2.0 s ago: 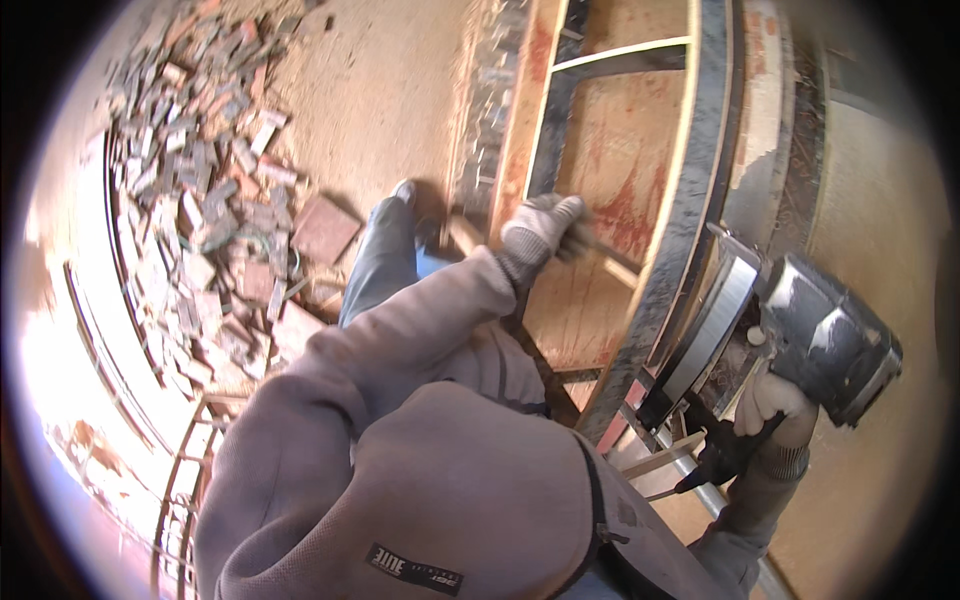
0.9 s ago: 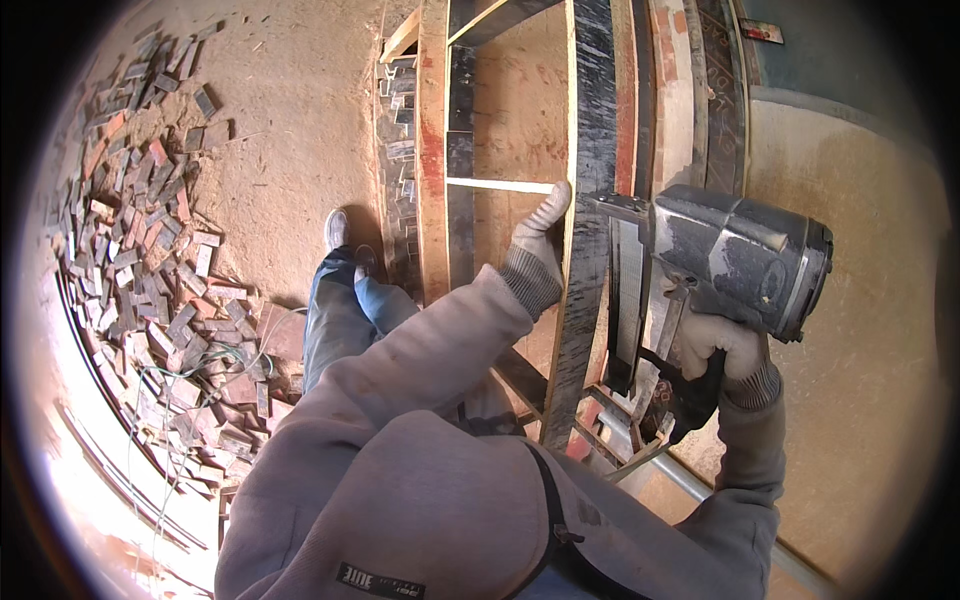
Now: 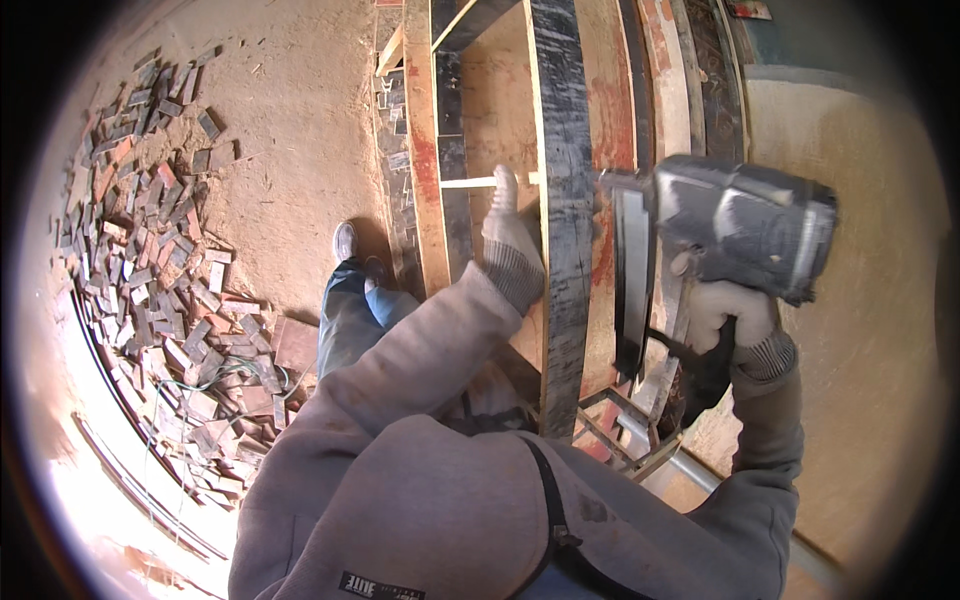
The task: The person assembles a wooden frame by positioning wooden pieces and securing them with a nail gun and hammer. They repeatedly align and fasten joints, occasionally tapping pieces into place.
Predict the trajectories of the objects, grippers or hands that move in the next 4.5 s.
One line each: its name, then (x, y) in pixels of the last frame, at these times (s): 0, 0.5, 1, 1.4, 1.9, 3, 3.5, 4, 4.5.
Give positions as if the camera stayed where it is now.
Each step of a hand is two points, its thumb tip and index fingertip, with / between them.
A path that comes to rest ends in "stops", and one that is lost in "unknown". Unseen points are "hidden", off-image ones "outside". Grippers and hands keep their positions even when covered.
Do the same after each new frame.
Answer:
pneumatic nail gun: (723, 243) (711, 468) (468, 470) (424, 381) (437, 378) (444, 469) (672, 519) (778, 83) outside
left hand: (497, 172)/(576, 185) (596, 229)/(616, 208) (584, 159)/(610, 171) (633, 119)/(647, 118) (638, 114)/(654, 104) (576, 178)/(607, 190) (575, 234)/(573, 229) (492, 6)/(509, 32) outside
right hand: (704, 290)/(727, 315) (713, 530)/(690, 532) (456, 480)/(449, 474) (422, 379)/(418, 374) (434, 374)/(426, 384) (435, 467)/(430, 454) (641, 557)/(609, 577) (768, 118)/(787, 153) (683, 10)/(710, 28)

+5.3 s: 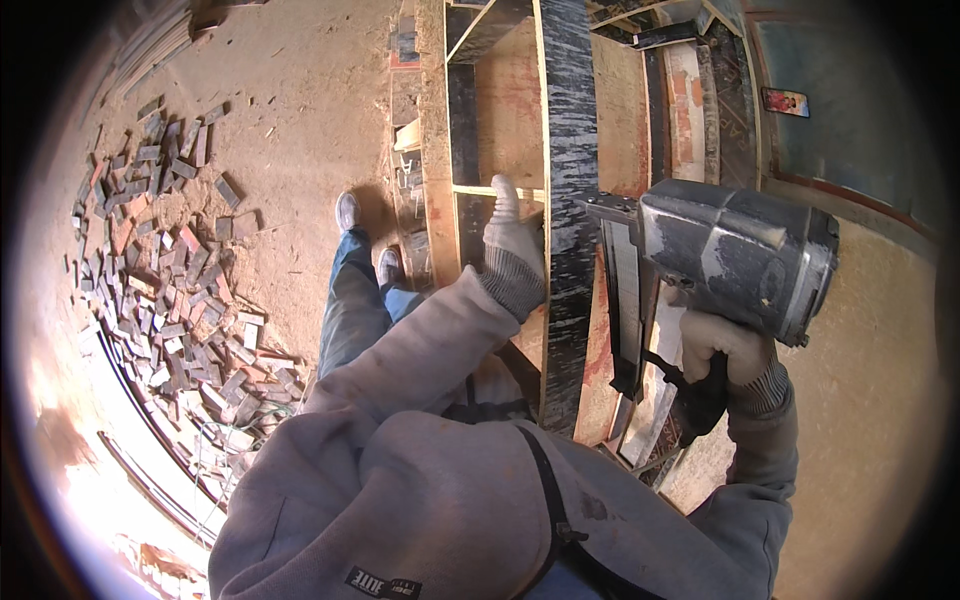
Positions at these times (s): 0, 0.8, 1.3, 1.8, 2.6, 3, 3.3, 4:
pneumatic nail gun: (717, 270) (761, 240) (727, 31) (702, 25) (713, 23) (720, 17) (738, 34) outside
long wooden frame: (567, 270) (567, 270) (567, 270) (567, 270) (567, 270) (567, 270) (567, 270) (559, 127)
left hand: (496, 178)/(565, 190) (485, 157)/(515, 186) outside outside/(589, 10) outside/(575, 4) outside/(575, 5) outside/(560, 26) outside
right hand: (686, 318)/(679, 330) (736, 289)/(741, 318) (721, 71)/(752, 105) (706, 57)/(738, 98) (710, 59)/(726, 76) (714, 47)/(733, 72) (731, 65)/(753, 99) outside

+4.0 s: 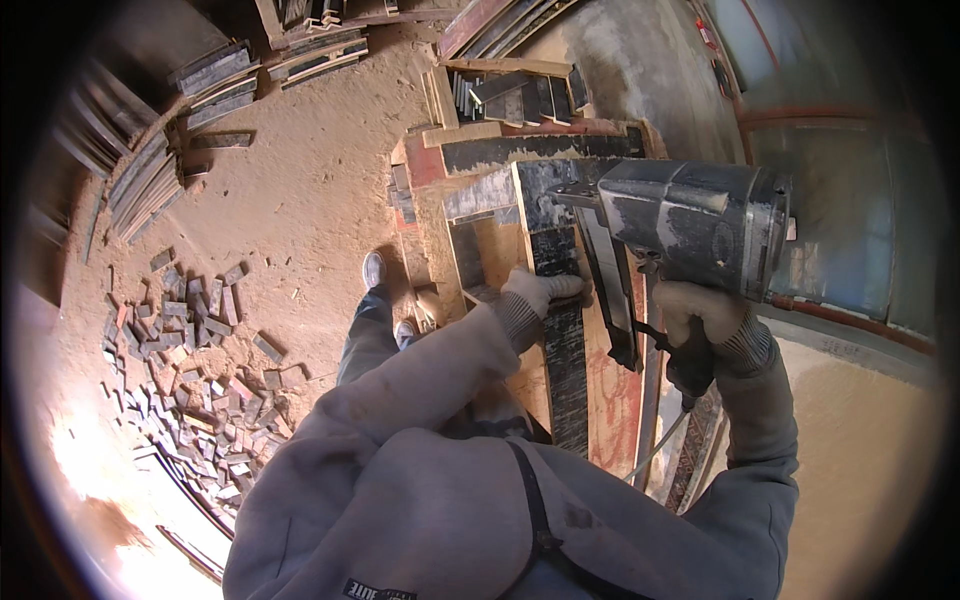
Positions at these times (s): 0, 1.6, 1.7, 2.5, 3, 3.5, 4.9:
pneumatic nail gun: (678, 240) (673, 275) (678, 278) (678, 317) (670, 344) (721, 280) (703, 254)
long wooden frame: (562, 330) (558, 340) (558, 338) (555, 354) (544, 354) (598, 280) (598, 280)
left hand: (576, 283)/(579, 275) (568, 287)/(556, 289) (567, 288)/(553, 290) (558, 327)/(548, 306) (561, 327)/(541, 310) (479, 124)/(479, 150) (603, 187)/(609, 222)
right hand: (664, 292)/(665, 313) (661, 333)/(654, 343) (661, 335)/(654, 345) (652, 367)/(654, 390) (656, 386)/(655, 405) (697, 309)/(702, 336) (666, 243)/(671, 248)

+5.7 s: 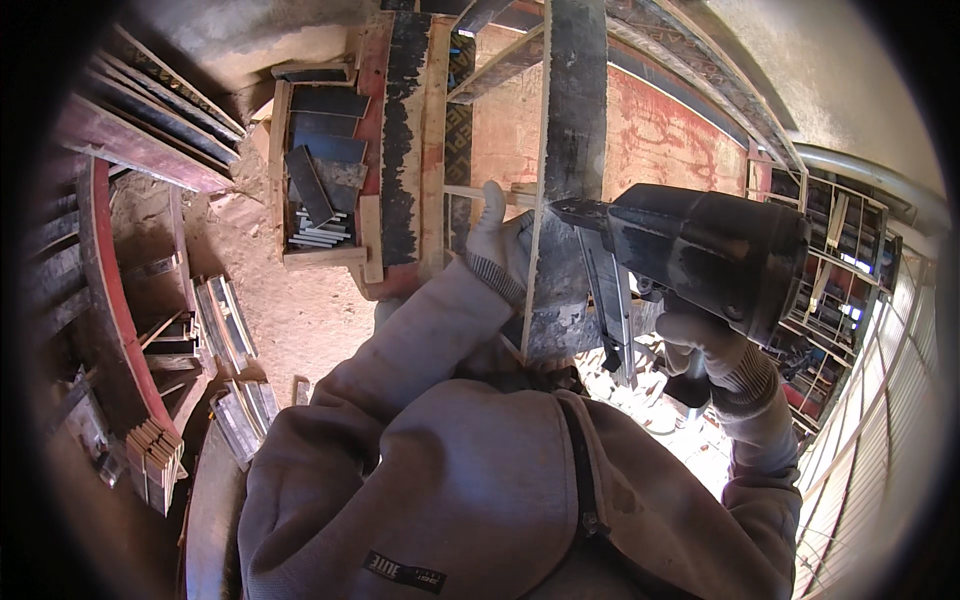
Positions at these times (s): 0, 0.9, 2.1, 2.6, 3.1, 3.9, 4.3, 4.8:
pneumatic nail gun: (687, 267) (717, 212) (720, 90) (780, 157) (649, 470) (482, 406) (466, 458) (406, 353)
long wooden frame: (573, 165) (573, 165) (573, 165) (573, 165) (557, 214) (523, 157) (545, 168) (562, 188)
left hand: (483, 183)/(563, 208) (487, 49)/(544, 80) (506, 44)/(577, 70) (556, 71)/(549, 70) (596, 220)/(574, 196) (604, 184)/(583, 144) (614, 204)/(593, 163) (618, 220)/(598, 186)
right hand: (668, 331)/(673, 334) (694, 272)/(699, 269) (711, 132)/(688, 124) (759, 210)/(736, 180) (632, 473)/(634, 444) (468, 412)/(459, 398) (432, 457)/(423, 452) (387, 369)/(440, 366)

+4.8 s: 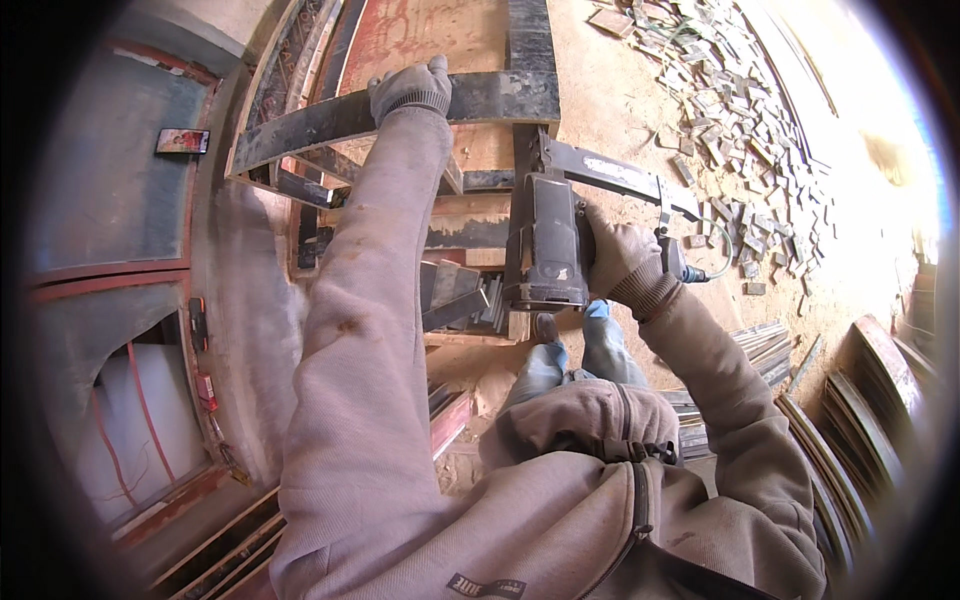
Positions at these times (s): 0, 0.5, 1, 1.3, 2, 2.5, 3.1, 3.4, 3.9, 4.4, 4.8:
pneumatic nail gun: (567, 232) (566, 232) (562, 237) (565, 233) (575, 254) (558, 245) (566, 251) (612, 217) (599, 192) (612, 186) (681, 138)
long wooden frame: (450, 97) (453, 99) (423, 108) (421, 108) (423, 108) (497, 153) (486, 154) (440, 127) (429, 123) (435, 114) (480, 31)
left hand: (438, 58)/(420, 77) (440, 57)/(423, 76) (444, 56)/(427, 72) (447, 57)/(429, 79) (444, 58)/(429, 83) (431, 52)/(413, 67) (425, 49)/(400, 62) (408, 64)/(380, 80) (379, 79)/(387, 107) (364, 99)/(372, 118) (407, 107)/(400, 122)
right hand: (581, 253)/(584, 202) (583, 252)/(588, 204) (583, 261)/(581, 202) (589, 254)/(582, 197) (589, 274)/(590, 223) (579, 255)/(568, 225) (581, 264)/(583, 242) (594, 245)/(594, 234) (591, 219)/(602, 224) (604, 223)/(611, 228) (682, 173)/(680, 167)

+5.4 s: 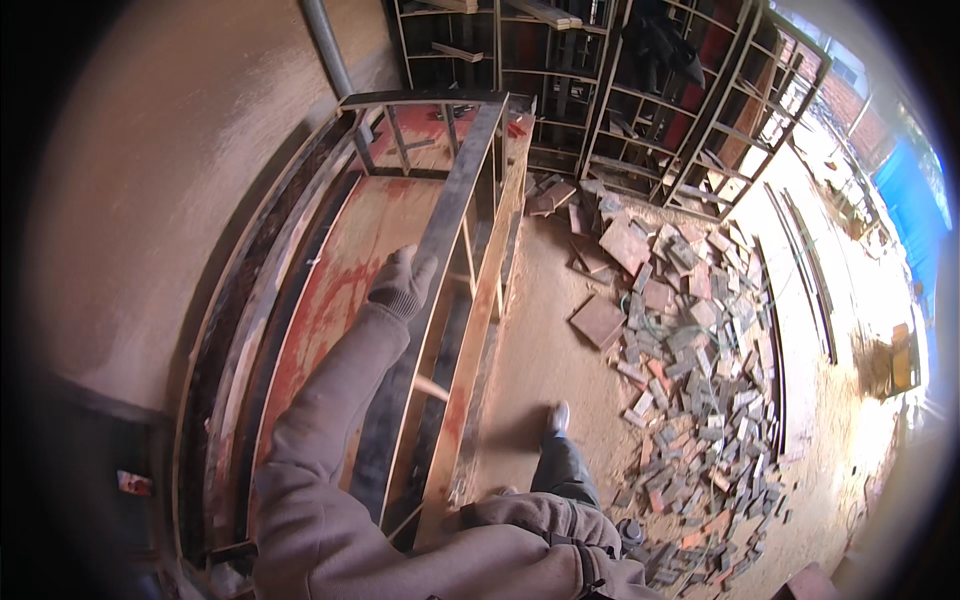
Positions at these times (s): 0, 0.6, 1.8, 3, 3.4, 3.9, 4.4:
pneumatic nail gun: (633, 537) (606, 223) (478, 117) stops
claw hammer: hidden hidden (480, 145) (360, 81) (359, 95) (483, 63) (476, 54)
long wooden frame: (420, 285) (420, 285) (472, 170) stops
left hand: (429, 263)/(408, 248) (462, 201)/(449, 212) (471, 125)/(469, 139) (486, 118)/(482, 131) (485, 118)/(480, 126) (478, 116)/(474, 128) (477, 115)/(473, 130)
right hand: (601, 517)/(602, 519) (615, 257)/(617, 256) (482, 149)/(485, 150) (360, 79)/(363, 83) (356, 97)/(363, 100) (498, 68)/(496, 68) (485, 69)/(481, 68)

